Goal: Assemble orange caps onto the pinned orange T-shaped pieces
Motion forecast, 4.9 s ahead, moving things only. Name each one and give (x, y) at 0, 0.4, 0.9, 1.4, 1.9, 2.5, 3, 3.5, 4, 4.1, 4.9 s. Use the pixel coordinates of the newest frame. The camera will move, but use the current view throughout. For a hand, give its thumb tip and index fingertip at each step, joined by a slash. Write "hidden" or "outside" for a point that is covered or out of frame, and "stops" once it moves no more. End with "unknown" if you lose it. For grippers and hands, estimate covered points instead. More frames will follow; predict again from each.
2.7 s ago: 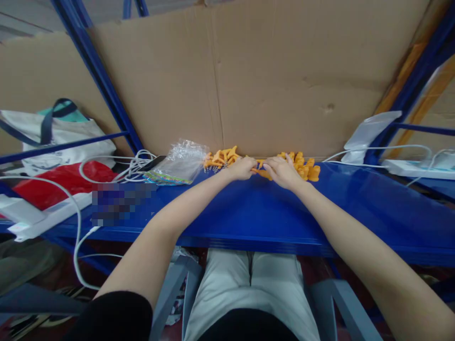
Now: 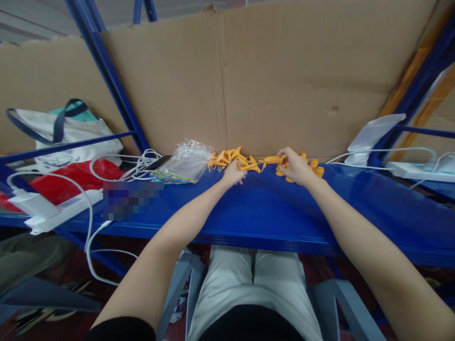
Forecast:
orange cap: (273, 160) (272, 169) (273, 171) (274, 170) (279, 176) stops
left hand: (246, 173)/(244, 166) (246, 171)/(243, 165) (245, 172)/(243, 164) (246, 172)/(243, 164) (245, 165)/(238, 157) (242, 157)/(243, 159) (240, 157)/(243, 155) (242, 162)/(244, 155) (239, 162)/(243, 159) (241, 163)/(244, 162) (190, 174)/(178, 167)
right hand: (279, 165)/(276, 158) (275, 173)/(271, 166) (273, 174)/(273, 170) (271, 175)/(266, 166) (279, 170)/(273, 168) (278, 169)/(274, 169) (278, 168)/(273, 168) (278, 168)/(271, 170) (277, 169)/(271, 173) (276, 170)/(271, 173) (277, 167)/(270, 169)

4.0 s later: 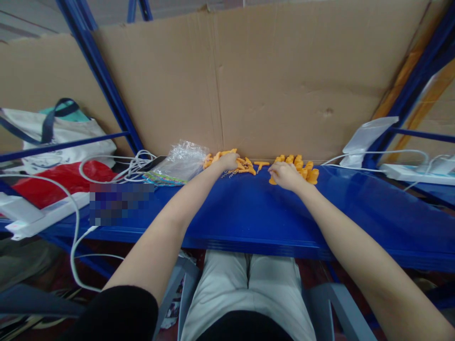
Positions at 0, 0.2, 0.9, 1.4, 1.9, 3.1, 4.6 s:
left hand: (235, 164)/(239, 161) (237, 165)/(240, 163) (184, 176)/(172, 168) (179, 171)/(167, 165) (236, 163)/(234, 155) (232, 172)/(235, 171) (240, 161)/(241, 161)

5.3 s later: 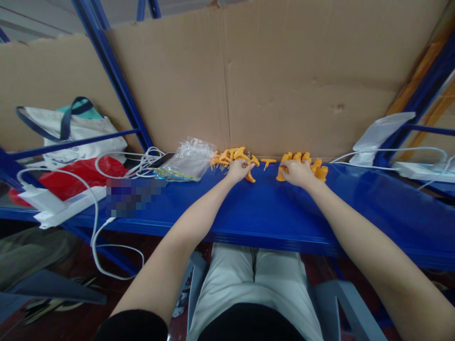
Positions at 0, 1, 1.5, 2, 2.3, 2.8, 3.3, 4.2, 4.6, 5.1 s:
orange cap: (282, 175) (273, 176) (274, 172) (274, 170) (276, 169) (275, 170) (273, 169) stops
left hand: (254, 164)/(248, 170) (254, 173)/(252, 173) (248, 171)/(253, 168) (247, 170)/(250, 167) (253, 172)/(252, 167) (257, 175)/(257, 167) (253, 173)/(253, 167) stops
right hand: (282, 168)/(279, 167) (271, 178)/(273, 176) (276, 175)/(271, 171) (277, 174)/(273, 168) (277, 172)/(272, 166) (276, 172)/(267, 165) (275, 170)/(270, 162) (269, 165)/(272, 168) (271, 164)/(275, 173) (272, 170)/(271, 165)

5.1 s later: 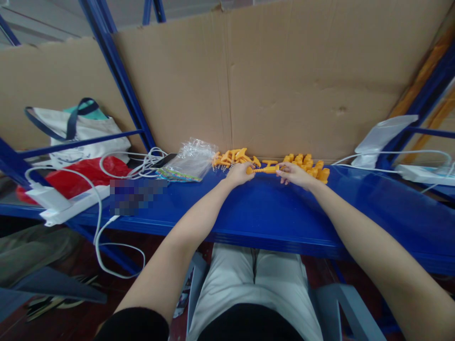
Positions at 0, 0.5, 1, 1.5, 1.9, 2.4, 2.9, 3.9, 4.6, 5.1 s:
orange cap: (272, 170) (272, 171) (273, 171) (272, 171) (273, 171) (271, 171) (272, 172) (275, 177) stops
orange T-shaped piece with metal pin: (252, 170) (253, 171) (253, 171) (253, 170) (254, 170) (253, 170) (253, 171) (269, 172) stops
left hand: (253, 173)/(252, 167) (253, 174)/(253, 167) (253, 174)/(252, 167) (253, 174)/(253, 166) (254, 174)/(254, 166) (253, 175)/(253, 167) (254, 174)/(253, 167) (253, 174)/(253, 172) (264, 168)/(269, 169) (265, 160)/(267, 159)
right hand: (274, 171)/(273, 167) (272, 169)/(273, 170) (271, 171)/(272, 167) (272, 165)/(276, 177) (274, 162)/(275, 177) (270, 173)/(270, 167) (272, 174)/(271, 170) (273, 182)/(274, 177) stops

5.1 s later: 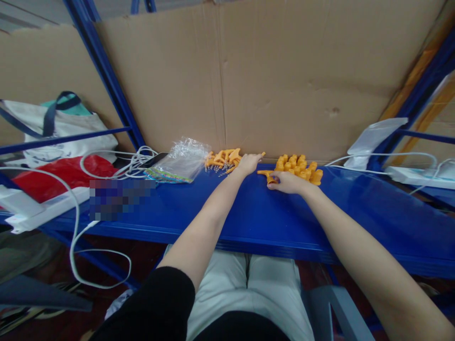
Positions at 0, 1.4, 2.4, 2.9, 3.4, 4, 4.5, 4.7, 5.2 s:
orange T-shaped piece with metal pin: (259, 156) (253, 176) (250, 175) (250, 174) (251, 173) (252, 175) stops
left hand: (259, 160)/(261, 159) (258, 177)/(251, 180) (251, 175)/(249, 175) (251, 176)/(250, 174) (251, 177)/(251, 176) (250, 179)/(249, 178) stops
right hand: (270, 185)/(266, 179) (284, 169)/(281, 164) (281, 170)/(282, 168) (273, 175)/(280, 176) (277, 169)/(279, 167) (277, 171)/(273, 166) (278, 173)/(271, 168) (276, 172)/(268, 168) (274, 172)/(266, 170)

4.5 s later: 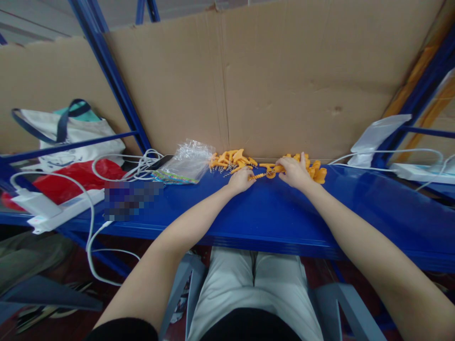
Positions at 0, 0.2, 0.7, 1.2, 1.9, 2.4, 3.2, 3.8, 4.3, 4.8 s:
orange cap: (278, 169) (277, 170) (276, 169) (275, 168) (272, 173) (272, 168) (270, 169) stops
right hand: (281, 172)/(274, 168) (280, 171)/(271, 168) (278, 172)/(269, 170) (278, 170)/(266, 164) (269, 175)/(264, 166) (273, 171)/(272, 162) (271, 168)/(271, 167) (268, 168)/(272, 172) (271, 165)/(269, 168) (271, 164)/(270, 173)

